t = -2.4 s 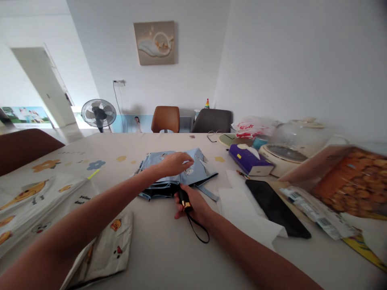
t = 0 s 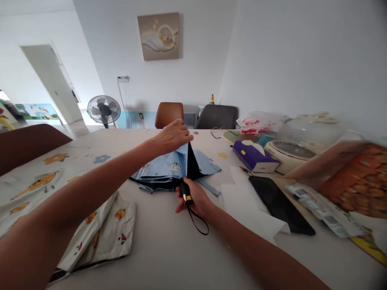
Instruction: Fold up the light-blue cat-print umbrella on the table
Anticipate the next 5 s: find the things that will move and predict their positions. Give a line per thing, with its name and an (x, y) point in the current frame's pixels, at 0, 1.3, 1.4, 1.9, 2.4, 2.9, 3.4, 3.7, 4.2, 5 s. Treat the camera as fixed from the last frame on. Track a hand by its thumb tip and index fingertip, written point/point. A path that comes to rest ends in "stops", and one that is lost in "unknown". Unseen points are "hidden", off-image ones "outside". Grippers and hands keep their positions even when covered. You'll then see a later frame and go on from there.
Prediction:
light-blue cat-print umbrella: (180, 166) (178, 166) (178, 166) (179, 165) (178, 162) (184, 158) (181, 160) (178, 160) (180, 156) (172, 167)
left hand: (186, 138)/(188, 143) (159, 172)/(161, 174) (159, 173)/(161, 175) (156, 173)/(159, 177) (176, 188)/(178, 196) (186, 175)/(180, 188) (183, 178)/(177, 190) (180, 177)/(178, 185) (183, 182)/(179, 194) (168, 178)/(170, 186)
right hand: (183, 179)/(178, 187) (182, 177)/(177, 185) (183, 177)/(178, 185) (182, 176)/(178, 185) (181, 175)/(179, 187) (179, 180)/(178, 194) (175, 189)/(176, 192) (172, 186)/(173, 189) (177, 176)/(174, 189) (211, 161)/(214, 163)

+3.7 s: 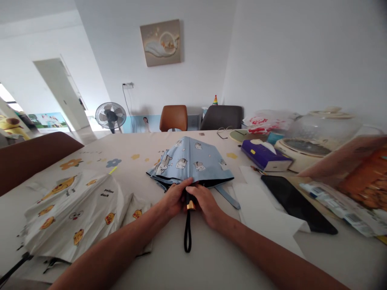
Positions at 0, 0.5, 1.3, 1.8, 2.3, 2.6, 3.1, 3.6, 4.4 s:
light-blue cat-print umbrella: (190, 161) (191, 157) (184, 169) (178, 166) (173, 164) (172, 165) (169, 165) (169, 160) (169, 168)
left hand: (193, 178)/(191, 186) (197, 183)/(193, 195) (181, 180)/(183, 187) (175, 177)/(178, 185) (172, 177)/(175, 184) (172, 176)/(175, 183) (170, 176)/(174, 182) (165, 168)/(168, 173) (170, 176)/(173, 182)
right hand: (187, 187)/(187, 190) (190, 178)/(187, 190) (222, 162)/(225, 163) (205, 163)/(211, 169) (211, 145)/(201, 152) (198, 163)/(198, 162) (186, 160)/(183, 156) (184, 173)/(186, 174) (184, 160)/(187, 161)

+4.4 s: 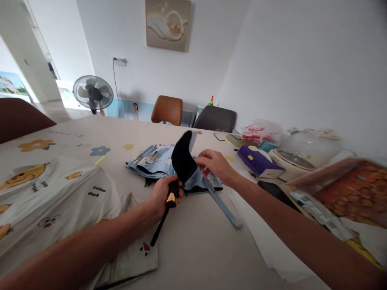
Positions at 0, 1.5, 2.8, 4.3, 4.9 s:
right hand: (196, 160)/(199, 161) (229, 184)/(224, 186) (186, 140)/(187, 140) (184, 178)/(181, 175) (182, 179)/(177, 179)

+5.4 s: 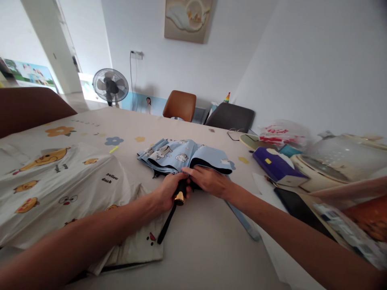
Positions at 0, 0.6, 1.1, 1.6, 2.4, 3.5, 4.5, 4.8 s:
light-blue cat-print umbrella: (187, 159) (186, 159) (181, 160) (183, 160) (181, 156) (182, 166) (187, 167) (186, 168)
left hand: (188, 175)/(188, 181) (186, 171)/(187, 178) (173, 175)/(169, 178) (167, 182)/(159, 172) (172, 170)/(165, 175) (171, 175)/(170, 179) stops
right hand: (192, 178)/(183, 172) (186, 175)/(181, 172) (176, 174)/(173, 173) (171, 172)/(167, 174) (169, 167)/(164, 169) (176, 148)/(173, 143) unknown

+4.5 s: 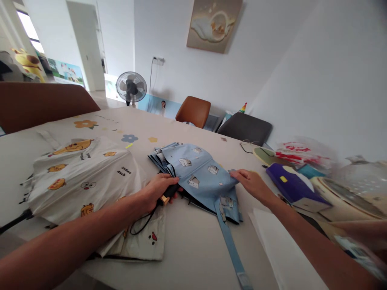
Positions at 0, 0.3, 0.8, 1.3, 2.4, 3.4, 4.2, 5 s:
light-blue cat-print umbrella: (197, 172) (195, 173) (197, 174) (196, 174) (192, 169) (185, 166) stops

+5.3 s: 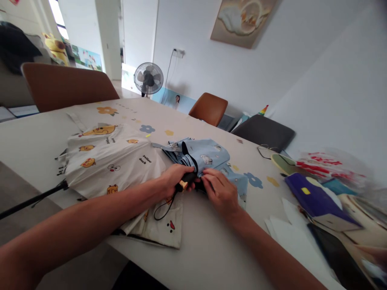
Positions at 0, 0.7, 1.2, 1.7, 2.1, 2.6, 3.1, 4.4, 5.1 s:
light-blue cat-print umbrella: (206, 164) (216, 169) (221, 171) (216, 174) (218, 174) (218, 173) (217, 175) (213, 168) (208, 165)
left hand: (194, 167)/(197, 174) (194, 175)/(195, 182) (199, 172)/(192, 183) (198, 173)/(192, 180) (198, 174)/(192, 180) (197, 174)/(191, 181) (197, 175)/(191, 180) (198, 174)/(192, 179) (193, 173)/(192, 177)
right hand: (206, 179)/(201, 176) (201, 179)/(195, 175) (199, 180)/(196, 169) (240, 169)/(241, 176) (248, 170)/(246, 176) (255, 169)/(255, 172) (248, 198)/(248, 203) (250, 152)/(246, 142) (191, 135)/(193, 128)

